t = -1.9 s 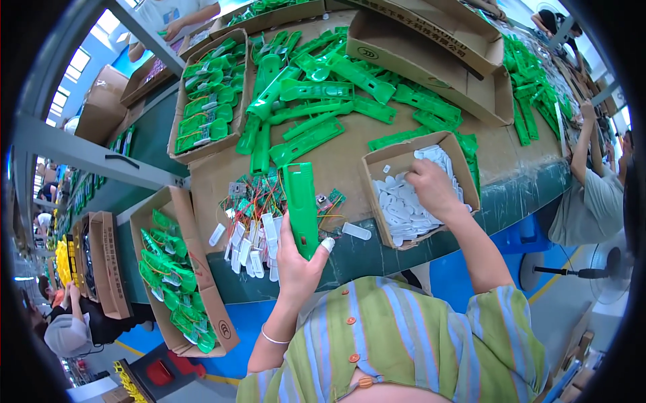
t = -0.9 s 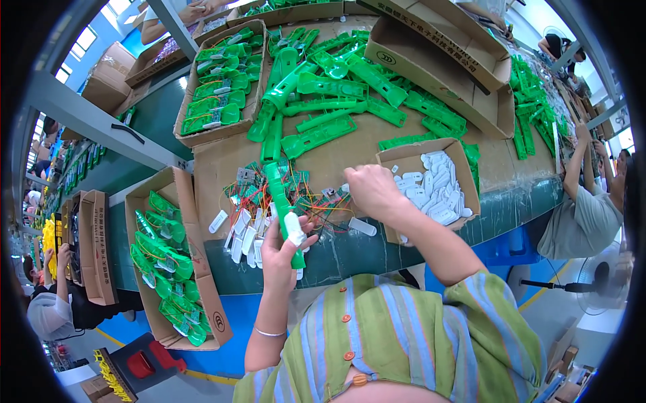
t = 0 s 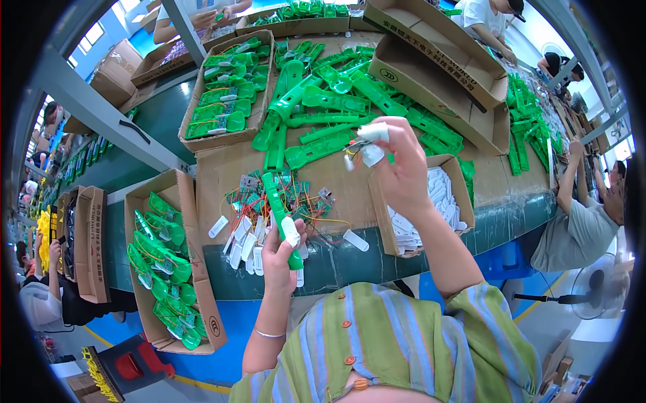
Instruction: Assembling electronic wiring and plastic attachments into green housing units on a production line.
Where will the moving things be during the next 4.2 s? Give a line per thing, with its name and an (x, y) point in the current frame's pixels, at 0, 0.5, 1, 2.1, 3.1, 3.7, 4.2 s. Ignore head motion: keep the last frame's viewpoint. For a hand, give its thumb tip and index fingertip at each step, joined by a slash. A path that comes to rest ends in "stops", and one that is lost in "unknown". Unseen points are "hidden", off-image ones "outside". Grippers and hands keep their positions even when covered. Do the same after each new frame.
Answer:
green plastic housing: (281, 217) (274, 219) (285, 205) (290, 207) (292, 216) (266, 198) (276, 206)
small white plastic cover: (289, 230) (297, 248) (281, 241) (285, 242) (286, 258) (262, 219) (278, 247)
wired circuit board assembly: (355, 151) (328, 219) (302, 246) (302, 253) (309, 261) (296, 237) (313, 244)
left hand: (290, 239)/(288, 216) (311, 254)/(287, 208) (281, 248)/(294, 220) (288, 251)/(298, 225) (310, 258)/(306, 236) (284, 227)/(280, 201) (309, 250)/(301, 219)
right hand: (366, 151)/(362, 137) (341, 217)/(338, 207) (312, 245)/(315, 232) (326, 267)/(317, 245) (327, 257)/(323, 238) (332, 285)/(322, 285) (341, 227)/(344, 203)

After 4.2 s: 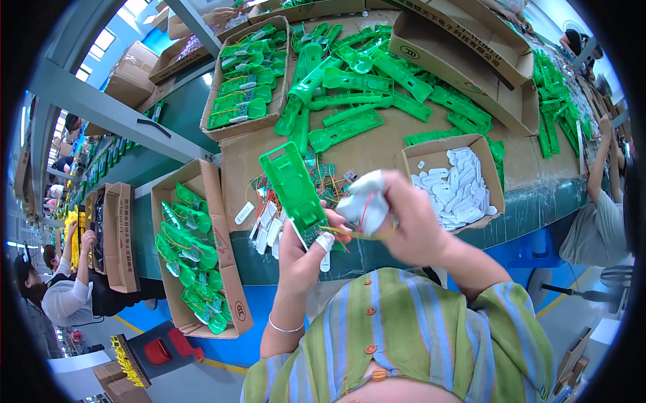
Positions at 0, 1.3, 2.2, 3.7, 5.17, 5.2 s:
green plastic housing: (296, 193) (337, 213) (333, 239) hidden hidden hidden
green plastic housing: hidden hidden hidden (309, 196) (326, 194) (325, 195)
small white plastic cover: (299, 235) (323, 237) hidden hidden hidden hidden
wired circuit board assembly: (333, 232) (359, 209) (346, 245) hidden hidden hidden
left hand: (330, 237)/(322, 206) (326, 239)/(343, 211) (349, 280)/(340, 240) (323, 223)/(318, 205) (340, 224)/(327, 199) (340, 225)/(326, 199)
right hand: (361, 214)/(363, 188) (376, 180)/(375, 172) (368, 225)/(350, 189) (447, 184)/(448, 179) (359, 228)/(359, 223) (357, 229)/(358, 225)

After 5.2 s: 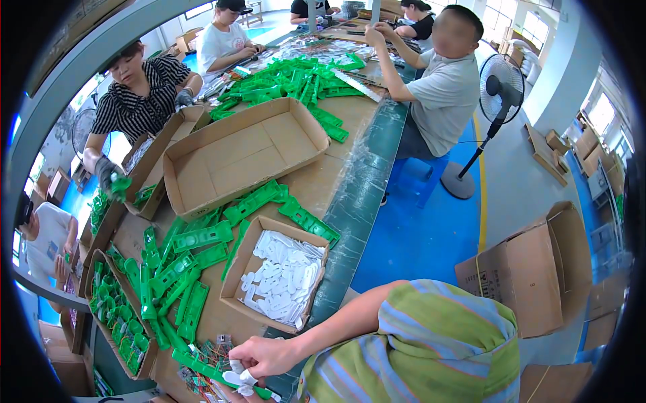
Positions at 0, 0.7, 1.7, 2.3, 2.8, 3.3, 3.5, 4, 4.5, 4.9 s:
green plastic housing: (214, 371) (234, 368) (220, 383) (204, 379) (174, 394) (172, 382) (165, 387) (176, 366) (183, 365) (193, 357)
small white plastic cover: (233, 378) (255, 374) (237, 388) (222, 387) (210, 391) (194, 396) (184, 402) (193, 380) (210, 375) (213, 381)
wired circuit board assembly: hidden hidden hidden (190, 313) (180, 314) (204, 355) (200, 363) (195, 327) (214, 345) (218, 379)
left hand: (238, 380)/(220, 370) (270, 379)/(233, 368) (241, 393)/(225, 384) (218, 387)/(219, 374) outside/(192, 385) (192, 401)/(177, 371) outside/(163, 377) (194, 384)/(183, 359) (211, 381)/(194, 357) (214, 385)/(204, 358)
right hand: (246, 374)/(245, 371) (262, 369)/(262, 371) (234, 336)/(219, 335) (187, 317)/(175, 306) (174, 332)/(169, 318) (207, 363)/(199, 354) (198, 356)/(189, 356) (201, 317)/(191, 309) (217, 337)/(212, 330) (218, 370)/(213, 364)

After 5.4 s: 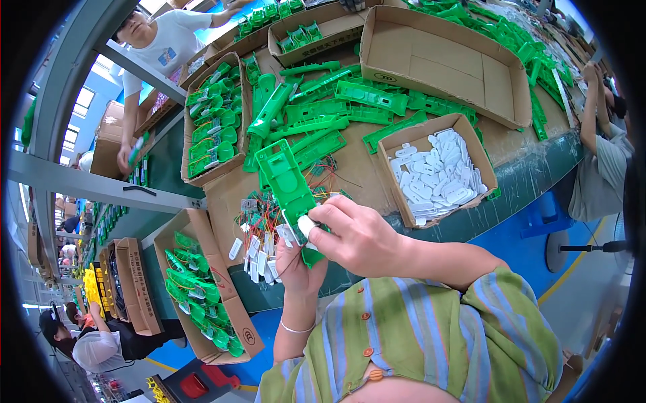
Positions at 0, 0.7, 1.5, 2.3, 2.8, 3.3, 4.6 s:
green plastic housing: (291, 195) (303, 193) (312, 208) (306, 213) (271, 185) (270, 195) (299, 212)
small white plastic cover: (291, 229) (309, 233) (311, 252) (303, 255) (269, 215) (275, 231) (307, 249)
wired circuit board assembly: (307, 242) (328, 239) (334, 250) (325, 255) (305, 225) (309, 228) (337, 256)
left hand: (291, 237)/(299, 211) (326, 238)/(315, 210) (335, 253)/(330, 229) (324, 252)/(318, 230) (283, 215)/(270, 186) (302, 231)/(286, 204) (333, 250)/(316, 224)
right hand: (326, 240)/(315, 228) (350, 238)/(332, 227) (348, 244)/(346, 227) (340, 255)/(334, 225) (366, 225)/(364, 227) (367, 211)/(370, 194) (352, 239)/(342, 225)

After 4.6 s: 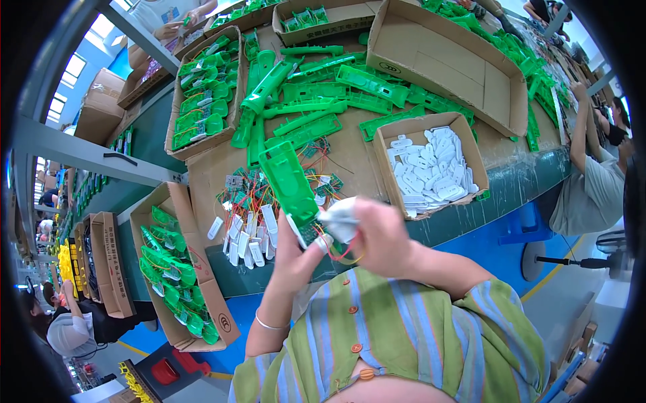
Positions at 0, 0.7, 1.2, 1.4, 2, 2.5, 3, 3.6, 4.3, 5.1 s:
green plastic housing: (292, 189) (338, 209) (343, 233) (324, 229) (153, 281) stops
green plastic housing: (306, 133) (306, 133) (306, 133) (306, 133) (299, 137) (302, 187) (295, 186) (301, 194) (294, 207) (249, 210)
small white plastic cover: hidden hidden hidden hidden hidden hidden hidden (355, 179) (316, 232) (266, 226)
wired circuit board assembly: (328, 240) (340, 230) (331, 249) (321, 242) (163, 288) hidden hidden hidden hidden hidden
left hand: (323, 234)/(307, 205) (325, 247)/(331, 211) (329, 257)/(333, 222) (321, 250)/(323, 225) (162, 298)/(146, 289) (246, 245)/(208, 220) (297, 225)/(273, 196) (316, 221)/(300, 196) (326, 246)/(285, 206) (273, 230)/(265, 207)
right hand: (347, 223)/(338, 207) (359, 185)/(362, 179) (336, 188)/(335, 170) (343, 207)/(324, 180) (331, 130)/(325, 125) (346, 170)/(331, 157) (406, 163)/(399, 153) (366, 179)/(350, 178) (320, 232)/(321, 227) (330, 185)/(326, 178)

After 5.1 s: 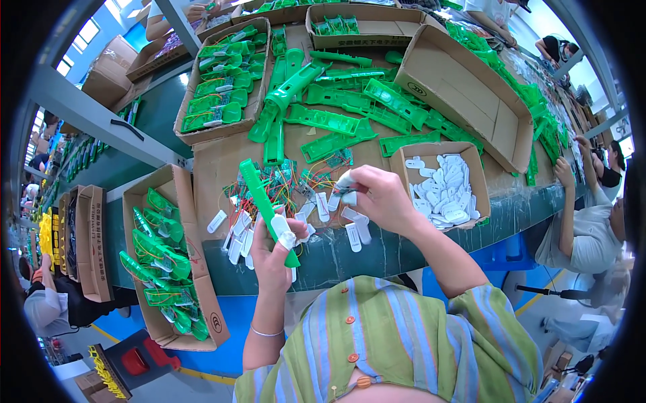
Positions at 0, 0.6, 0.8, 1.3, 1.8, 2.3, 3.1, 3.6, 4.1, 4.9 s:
green plastic housing: (268, 210) (290, 195) (295, 189) (298, 192) (306, 192) (323, 193) (315, 161) (315, 177) (317, 179) (359, 200)
small white plastic cover: (281, 228) (281, 230) (286, 224) (282, 225) (294, 224) (304, 240) (307, 233) (309, 228) (313, 230) hidden
wired circuit board assembly: (341, 189) (304, 237) (306, 232) (302, 236) (311, 238) (327, 242) (336, 191) (333, 235) (339, 241) hidden
left hand: (289, 233)/(281, 209) (279, 232)/(292, 211) (280, 234)/(291, 213) (278, 227)/(292, 207) (297, 235)/(300, 211) (324, 243)/(317, 213) (321, 227)/(311, 193) (341, 231)/(324, 198) (347, 236)/(327, 200) (345, 253)/(331, 209)
right hand: (350, 196)/(349, 188) (321, 229)/(318, 221) (324, 223)/(315, 218) (319, 247)/(312, 232) (330, 247)/(325, 235) (345, 242)/(338, 212) (371, 176)/(380, 158) (344, 234)/(355, 212) (348, 245)/(357, 220) (347, 199)/(346, 179)

